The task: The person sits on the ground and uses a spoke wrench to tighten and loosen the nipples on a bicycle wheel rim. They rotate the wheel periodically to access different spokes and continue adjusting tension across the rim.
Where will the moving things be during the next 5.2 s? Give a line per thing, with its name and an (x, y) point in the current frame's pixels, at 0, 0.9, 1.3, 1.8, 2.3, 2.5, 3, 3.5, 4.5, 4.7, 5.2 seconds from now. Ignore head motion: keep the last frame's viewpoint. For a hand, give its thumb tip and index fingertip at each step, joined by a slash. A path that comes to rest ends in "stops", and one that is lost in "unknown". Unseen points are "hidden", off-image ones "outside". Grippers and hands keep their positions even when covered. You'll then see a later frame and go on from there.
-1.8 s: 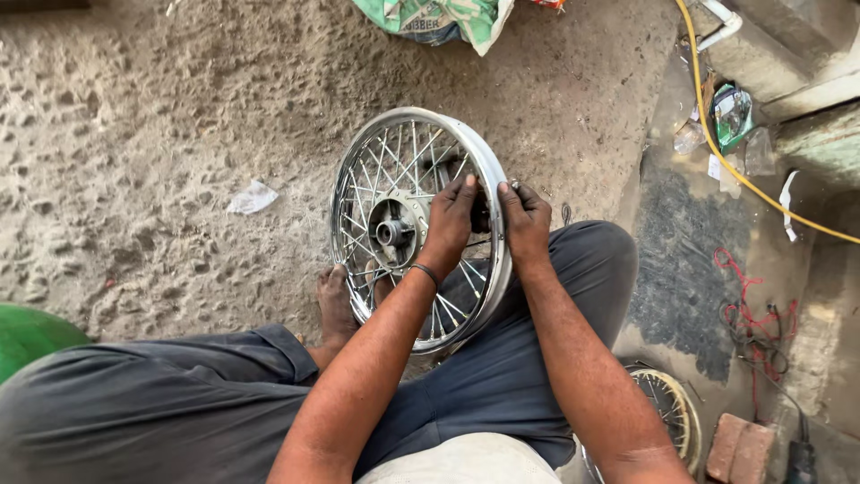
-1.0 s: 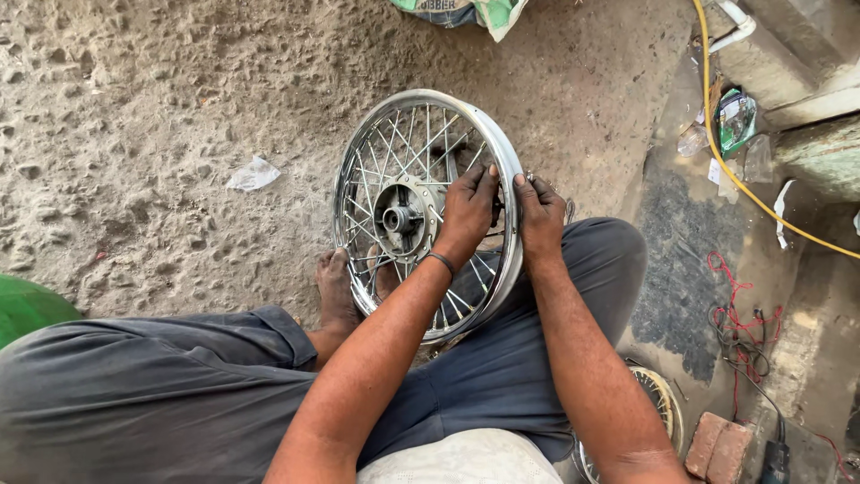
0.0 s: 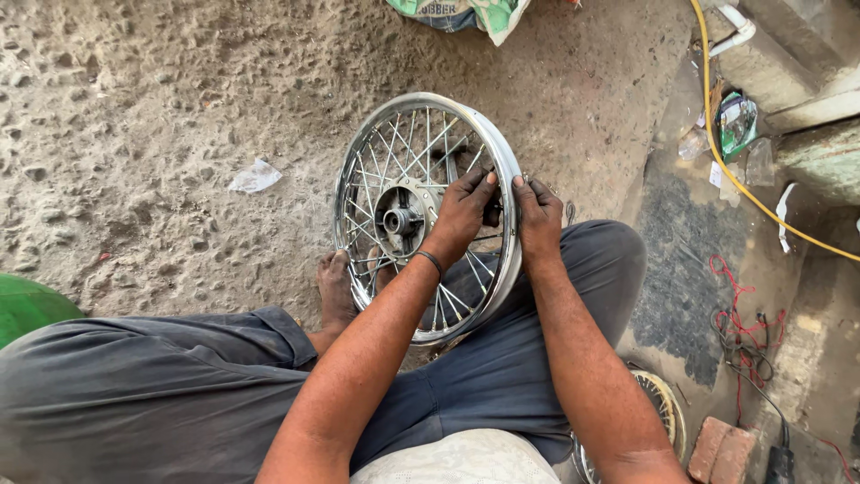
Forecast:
left hand: (495, 175)/(505, 187) (494, 201)/(502, 188) (498, 208)/(502, 186) (498, 208)/(505, 186) (496, 208)/(504, 186) (498, 208)/(507, 184) (486, 201)/(480, 176) (514, 206)/(524, 213) (503, 197)/(515, 202) (504, 195)/(512, 206) (500, 194)/(509, 196)
right hand: (520, 180)/(507, 186) (520, 183)/(506, 189) (517, 183)/(505, 188) (515, 180)/(502, 185) (516, 180)/(502, 187) (517, 179)/(501, 185) (526, 167)/(520, 174) (531, 180)/(519, 191) (519, 176)/(505, 188) (516, 177)/(501, 187) (514, 167)/(504, 167)

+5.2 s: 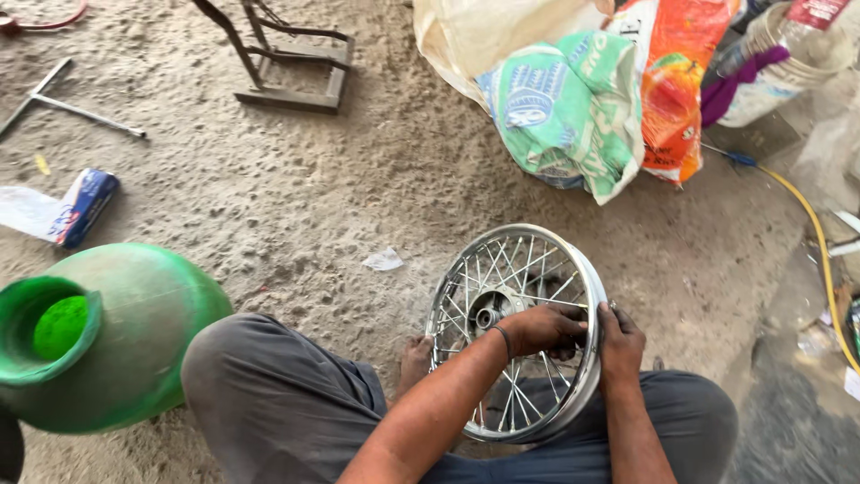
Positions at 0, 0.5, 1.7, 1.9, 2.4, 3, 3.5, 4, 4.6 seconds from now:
chrome spoked wheel: (516, 332) (477, 323) (391, 306) stops
small metal spoke wrench: (613, 307) (551, 322) (336, 327) (324, 333) (328, 329) (330, 321) (327, 328) (326, 328) (336, 342)
left hand: (589, 325)/(597, 330) (480, 315)/(493, 320) (309, 292)/(318, 313) (302, 294)/(313, 312) (302, 294)/(312, 313) (303, 294)/(314, 309) (304, 294)/(314, 313) (307, 291)/(315, 311) (314, 286)/(320, 313)
right hand: (606, 306)/(596, 306) (536, 326)/(535, 314) (327, 337)/(332, 322) (320, 338)/(323, 321) (319, 338)/(321, 320) (320, 335)/(325, 318) (319, 340)/(327, 325) (320, 336)/(327, 321) (341, 354)/(343, 330)

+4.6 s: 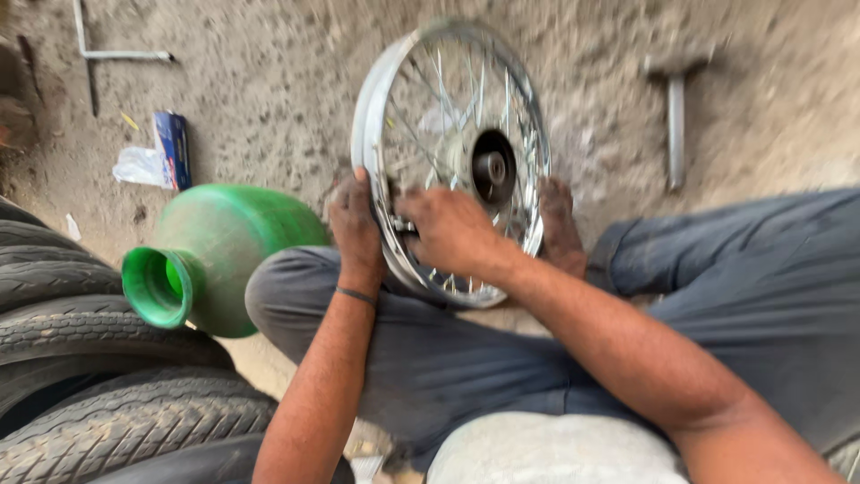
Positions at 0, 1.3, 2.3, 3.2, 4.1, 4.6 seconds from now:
chrome spoked wheel: (453, 164) (464, 174) (449, 161) (497, 189) (648, 164) (648, 174)
small metal spoke wrench: (402, 226) (427, 204) (445, 179) (518, 122) outside outside
left hand: (360, 171)/(382, 195) (386, 151)/(406, 172) (360, 158)/(391, 171) (490, 156)/(466, 161) (791, 144)/(801, 141) (795, 152)/(794, 163)
right hand: (412, 235)/(405, 211) (431, 216)/(426, 201) (456, 205)/(436, 191) (491, 151)/(484, 122) (856, 78)/(841, 89) (841, 89)/(833, 99)

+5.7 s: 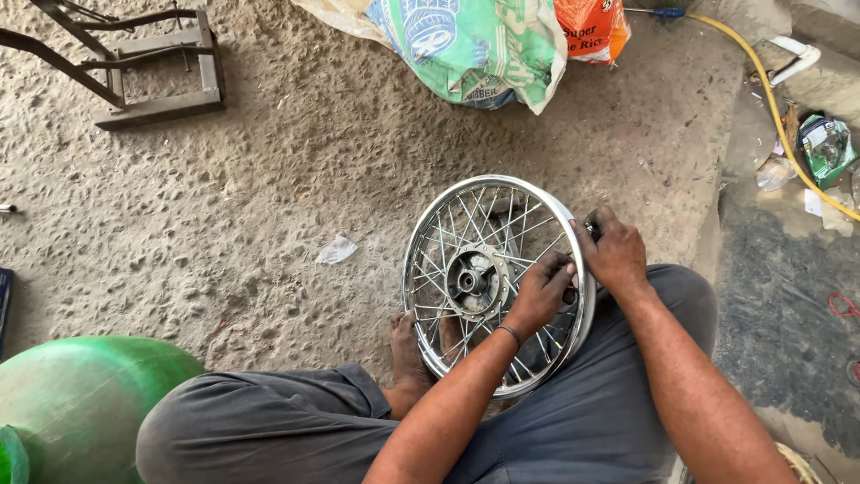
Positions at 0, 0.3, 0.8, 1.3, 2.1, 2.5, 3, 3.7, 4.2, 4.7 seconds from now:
small metal spoke wrench: (591, 229) (591, 230) (589, 234) (589, 234) (590, 236) (590, 236) (589, 238) (584, 238) (567, 237) (566, 236)
left hand: (572, 265)/(575, 273) (571, 267)/(570, 268) (565, 268)/(569, 277) (571, 268)/(572, 282) (572, 269)/(568, 286) (571, 270)/(572, 282) (572, 270)/(570, 285) (566, 292)/(561, 276) (553, 295)/(556, 303) (552, 292)/(558, 297)
right hand: (573, 222)/(592, 221) (569, 225)/(592, 218) (571, 227)/(591, 233) (572, 228)/(593, 234) (572, 231)/(590, 236) (573, 231)/(593, 238) (572, 231)/(591, 239) (567, 232)/(586, 235) (552, 232)/(566, 226) (551, 232)/(562, 225)

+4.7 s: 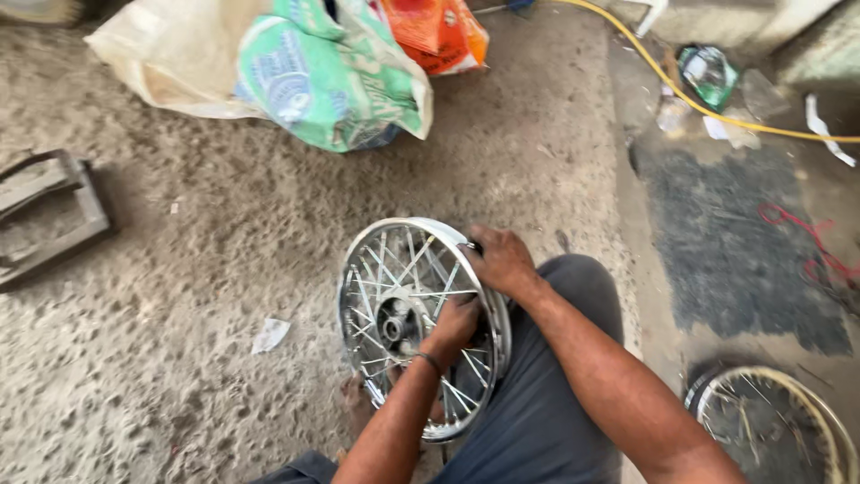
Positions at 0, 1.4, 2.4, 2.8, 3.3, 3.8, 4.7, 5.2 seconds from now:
chrome spoked wheel: (423, 327) (425, 320) (425, 313) (405, 310) (270, 376) (265, 372) (271, 375) (273, 375)
small metal spoke wrench: (474, 246) (484, 233) (487, 220) (494, 190) (447, 234) (463, 240) (218, 420) (234, 404)
left hand: (484, 301)/(493, 303) (494, 292)/(502, 292) (494, 281)/(503, 278) (472, 274)/(471, 290) (168, 384)/(195, 388) (170, 407)/(198, 398) (149, 398)/(204, 382) (174, 386)/(216, 372)
right hand: (459, 248)/(468, 236) (463, 232)/(480, 219) (467, 221)/(477, 216) (473, 186)/(487, 191) (433, 238)/(444, 238) (446, 250)/(466, 250) (215, 429)/(202, 414) (227, 423)/(214, 404)

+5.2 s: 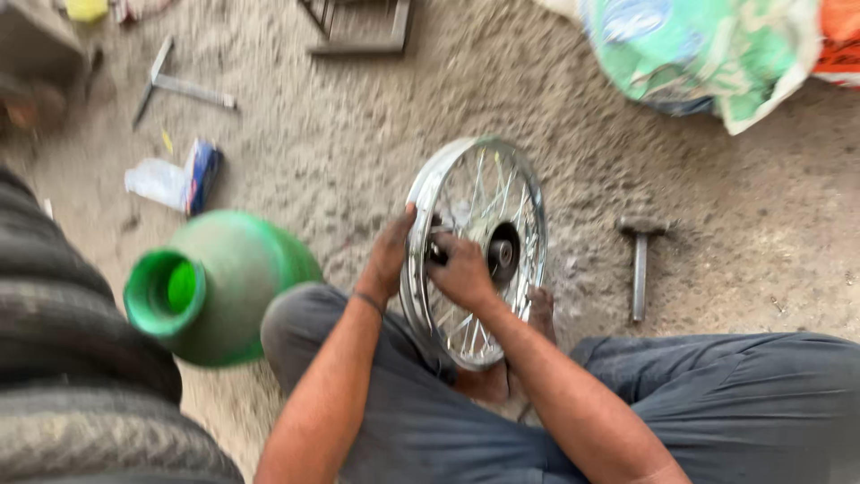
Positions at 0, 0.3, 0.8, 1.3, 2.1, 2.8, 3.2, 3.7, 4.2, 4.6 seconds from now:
left hand: (412, 207)/(436, 218) (417, 210)/(438, 222) (418, 207)/(434, 217) (421, 205)/(436, 219) (420, 207)/(437, 219) (412, 200)/(437, 220) (404, 199)/(434, 217) (388, 201)/(429, 218) stops
right hand: (424, 262)/(424, 240) (426, 258)/(422, 242) (428, 259)/(424, 243) (429, 258)/(429, 249) (431, 258)/(427, 240) (429, 254)/(428, 241) (422, 262)/(417, 254) (439, 267)/(433, 250) (416, 263)/(407, 248) (420, 260)/(413, 242)

